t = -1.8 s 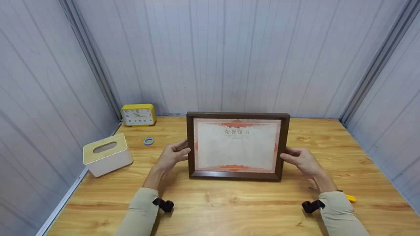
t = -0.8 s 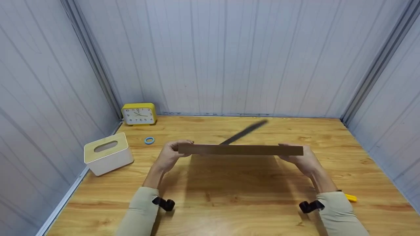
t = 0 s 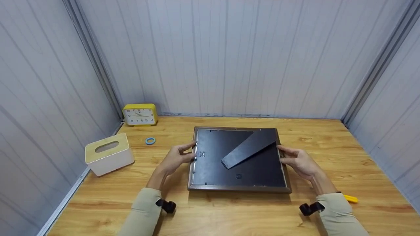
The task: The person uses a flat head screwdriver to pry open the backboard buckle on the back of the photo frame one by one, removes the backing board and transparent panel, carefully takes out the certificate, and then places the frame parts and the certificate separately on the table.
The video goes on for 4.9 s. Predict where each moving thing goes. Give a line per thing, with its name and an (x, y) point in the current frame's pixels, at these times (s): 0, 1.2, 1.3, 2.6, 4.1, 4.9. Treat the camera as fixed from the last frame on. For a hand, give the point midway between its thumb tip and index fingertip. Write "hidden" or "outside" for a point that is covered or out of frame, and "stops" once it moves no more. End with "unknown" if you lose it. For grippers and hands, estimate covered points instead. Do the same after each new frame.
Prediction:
brown wooden photo frame: (238, 159) (238, 168) stops
yellow-handled screwdriver: (348, 197) (348, 197) (348, 197) (348, 197) (278, 164) (238, 168)
left hand: (194, 147) (196, 160) (196, 161) (196, 162) (196, 162) (195, 167)
right hand: (276, 151) (274, 161) (274, 161) (321, 186) (277, 165) (235, 169)

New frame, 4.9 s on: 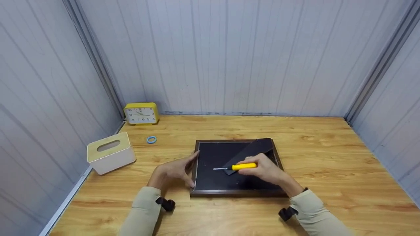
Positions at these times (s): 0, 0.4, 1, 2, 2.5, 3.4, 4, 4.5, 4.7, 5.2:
yellow-handled screwdriver: (237, 167) (222, 175) (216, 175) (204, 168) (195, 163) (236, 162) (283, 153) (285, 154) (285, 157) (286, 154)
right hand: (236, 168) (221, 174) (215, 175) (201, 169) (196, 169) (236, 166) (278, 162) (280, 162) (281, 165) (283, 164)

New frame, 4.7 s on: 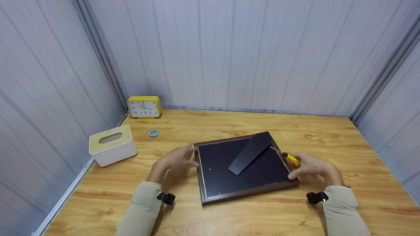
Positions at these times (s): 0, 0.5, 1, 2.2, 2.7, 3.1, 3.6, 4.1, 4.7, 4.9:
brown wooden photo frame: (241, 166) (242, 167) (245, 167) (252, 168) (258, 164) stops
yellow-handled screwdriver: (287, 156) (289, 153) (290, 151) (282, 155) (286, 153) (288, 153) (281, 150) (260, 169) (254, 175) (251, 175)
left hand: (197, 157) (197, 157) (197, 153) (217, 173) (224, 175) stops
right hand: (283, 163) (285, 162) (285, 158) (281, 161) (284, 158) (285, 158) (281, 154) (263, 170) (257, 175) (256, 176)

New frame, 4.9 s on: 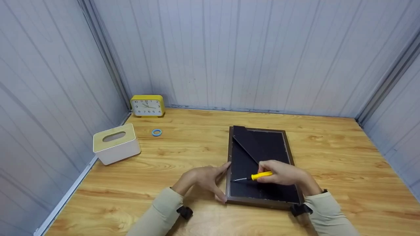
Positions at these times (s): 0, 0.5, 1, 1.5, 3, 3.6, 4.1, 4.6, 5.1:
yellow-handled screwdriver: (254, 176) (254, 178) (252, 178) (244, 170) (283, 161) (298, 162) (307, 167) (319, 158) (314, 162)
left hand: (227, 178) (227, 178) (227, 178) (228, 178) (226, 177) (228, 182) (227, 175) (224, 174) (216, 143)
right hand: (258, 177) (258, 179) (254, 179) (240, 171) (279, 167) (294, 167) (303, 171) (309, 164) (307, 168)

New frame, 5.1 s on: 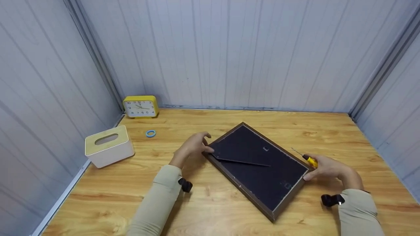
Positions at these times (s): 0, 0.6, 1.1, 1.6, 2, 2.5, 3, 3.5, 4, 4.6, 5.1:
yellow-handled screwdriver: (308, 158) (305, 155) (306, 153) (309, 153) (294, 145) (268, 137) (244, 147) (239, 145) (238, 145) (235, 138) (222, 131)
left hand: (210, 142) (210, 149) (218, 160) stops
right hand: (301, 164) (300, 159) (301, 152) (303, 153) (294, 146) (268, 140) (245, 148) (240, 146) (239, 146) (232, 140) (218, 135)

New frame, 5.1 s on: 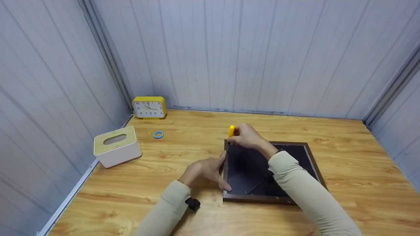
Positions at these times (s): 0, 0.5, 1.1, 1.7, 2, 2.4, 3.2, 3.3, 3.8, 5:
brown wooden photo frame: (270, 170) (270, 170) (270, 170) (270, 170) (270, 170) (270, 170) (270, 171) (269, 171) (261, 174) (269, 186)
yellow-handled screwdriver: (230, 136) (234, 137) (239, 140) (229, 136) (233, 137) (253, 152) (310, 170) (310, 168) (306, 164) (299, 165)
left hand: (227, 167) (227, 166) (227, 166) (227, 167) (226, 166) (226, 166) (226, 168) (227, 172) (218, 163) (236, 181)
right hand: (226, 139) (230, 140) (236, 142) (227, 138) (232, 141) (256, 154) (310, 175) (309, 173) (302, 168) (297, 169)

